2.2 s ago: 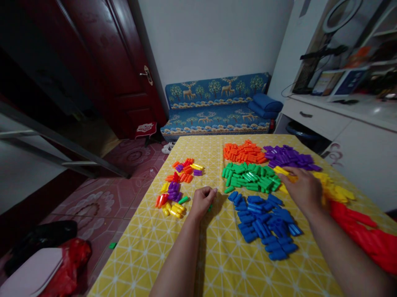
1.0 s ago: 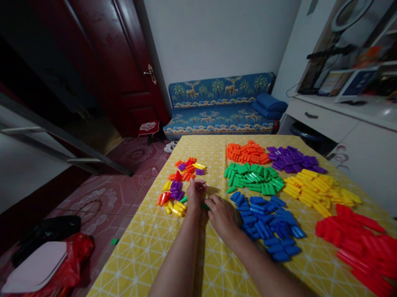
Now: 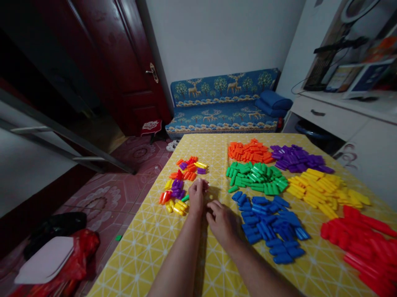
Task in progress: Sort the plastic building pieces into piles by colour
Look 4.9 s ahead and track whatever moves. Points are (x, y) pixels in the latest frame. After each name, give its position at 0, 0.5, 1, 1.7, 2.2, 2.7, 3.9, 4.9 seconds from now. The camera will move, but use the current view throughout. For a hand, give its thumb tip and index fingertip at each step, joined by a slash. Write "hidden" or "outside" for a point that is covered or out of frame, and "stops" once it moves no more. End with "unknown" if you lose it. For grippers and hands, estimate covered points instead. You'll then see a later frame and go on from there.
yellow building piece: (203, 166) (204, 166) (205, 166) (221, 196) stops
yellow building piece: (198, 164) hidden hidden (212, 195) (204, 192) (202, 192) hidden hidden
purple building piece: (202, 171) (202, 171) (207, 175) stops
left hand: (202, 179)/(208, 185) (198, 171)/(206, 160) (203, 172)/(206, 166) (219, 194)/(216, 193) (201, 181)/(204, 189) (200, 181)/(204, 188) unknown
right hand: (211, 212)/(206, 209) (213, 208)/(208, 209) (215, 203)/(211, 200) (220, 197)/(222, 190) (218, 199)/(220, 196) (217, 202)/(219, 193) stops

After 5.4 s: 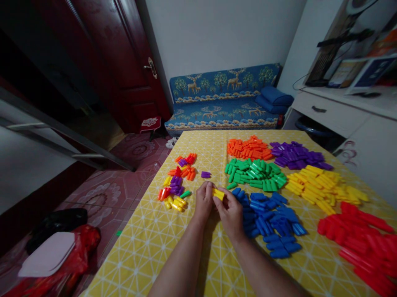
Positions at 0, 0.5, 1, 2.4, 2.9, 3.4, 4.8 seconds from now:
yellow building piece: (218, 194) (224, 195) (218, 189) hidden (332, 173) (324, 174) hidden
yellow building piece: hidden (205, 182) (212, 184) hidden (323, 170) (315, 169) hidden
purple building piece: (177, 181) (177, 181) (177, 181) (177, 181) (177, 181) (177, 181) (192, 178)
left hand: (213, 183)/(214, 191) (195, 176)/(205, 176) (213, 189)/(211, 181) (211, 181)/(213, 180) (210, 180)/(212, 180) (210, 181)/(212, 180) (190, 184)/(188, 178)

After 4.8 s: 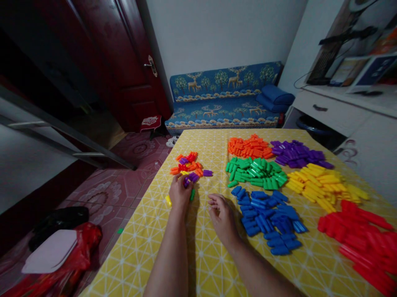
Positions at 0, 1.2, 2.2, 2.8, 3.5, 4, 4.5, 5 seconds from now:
purple building piece: (187, 181) (208, 187) (213, 201) (284, 155) (301, 154) hidden hidden hidden
purple building piece: (194, 177) (212, 182) hidden (203, 178) (205, 181) (206, 181) (214, 187) (296, 149)
green building piece: (192, 194) (206, 207) (207, 215) stops
yellow building piece: (185, 173) (204, 173) stops
left hand: (191, 182)/(189, 176) (213, 188)/(213, 181) (213, 184)/(213, 187) (204, 183)/(205, 176) (203, 180)/(209, 179) (202, 180)/(208, 177) (208, 184)/(214, 181) (209, 183)/(213, 180)
right hand: (213, 208)/(208, 197) (216, 202)/(220, 190) (211, 205)/(216, 198) (277, 156)/(288, 154) (298, 157)/(298, 153) (241, 172)/(237, 164) (217, 193)/(209, 184) (287, 152)/(292, 149)

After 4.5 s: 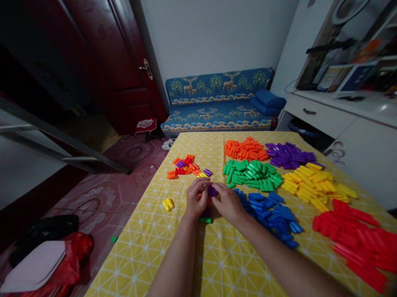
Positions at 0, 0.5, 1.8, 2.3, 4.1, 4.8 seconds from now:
purple building piece: (212, 191) (290, 150) hidden hidden hidden hidden
green building piece: (205, 219) (205, 219) (205, 219) (205, 219) (205, 219) (202, 201)
yellow building piece: (202, 175) (202, 175) (201, 176) (216, 192) hidden hidden
left hand: (206, 188)/(212, 184) (207, 186)/(211, 184) (205, 186)/(208, 179) (215, 193)/(211, 193) (185, 179)/(185, 177) (179, 179)/(181, 177)
right hand: (215, 196)/(206, 187) (281, 154)/(285, 151) (214, 204)/(212, 195) (219, 198)/(215, 194) (333, 165)/(329, 170) (197, 200)/(193, 184)

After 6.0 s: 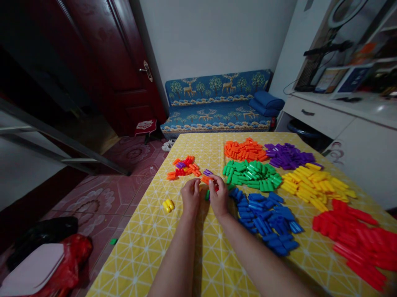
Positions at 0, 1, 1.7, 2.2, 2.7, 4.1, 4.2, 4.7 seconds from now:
purple building piece: hidden (211, 198) (210, 212) stops
yellow building piece: hidden (195, 181) (204, 181) (205, 183) (210, 184) (320, 169) (320, 170) (317, 170)
red building piece: (216, 186) (214, 191) (222, 192) (337, 207) (340, 207) hidden hidden hidden
left hand: (199, 181)/(201, 180) (199, 183)/(194, 174) (203, 180)/(201, 176) (205, 182)/(203, 177) (210, 184)/(207, 180) (204, 183)/(204, 186) (205, 183)/(206, 186) (210, 185)/(211, 185)
right hand: (212, 182)/(209, 177) (214, 195)/(207, 187) (224, 189)/(222, 185) (344, 209)/(345, 200) (345, 214)/(339, 208) (312, 166)/(316, 164) (312, 168)/(315, 167) (275, 180)/(273, 174)

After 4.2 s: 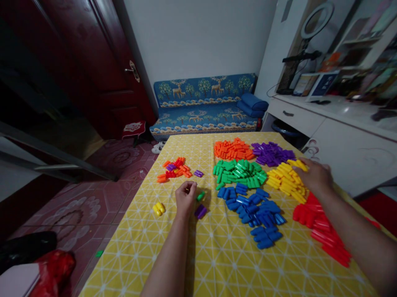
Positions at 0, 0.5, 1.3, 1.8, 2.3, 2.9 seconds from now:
purple building piece: (200, 211) (200, 211) (200, 211) (199, 201) (222, 172) (204, 203)
left hand: (196, 183)/(196, 187) (201, 185)/(202, 186) (194, 182)/(197, 184) (185, 179)/(189, 181) (186, 179)/(190, 181) (192, 181)/(193, 178)
right hand: (292, 164)/(295, 163) (261, 177)/(258, 171) (212, 212)/(209, 202) (202, 204)/(197, 199) (220, 174)/(216, 171) (207, 207)/(198, 194)

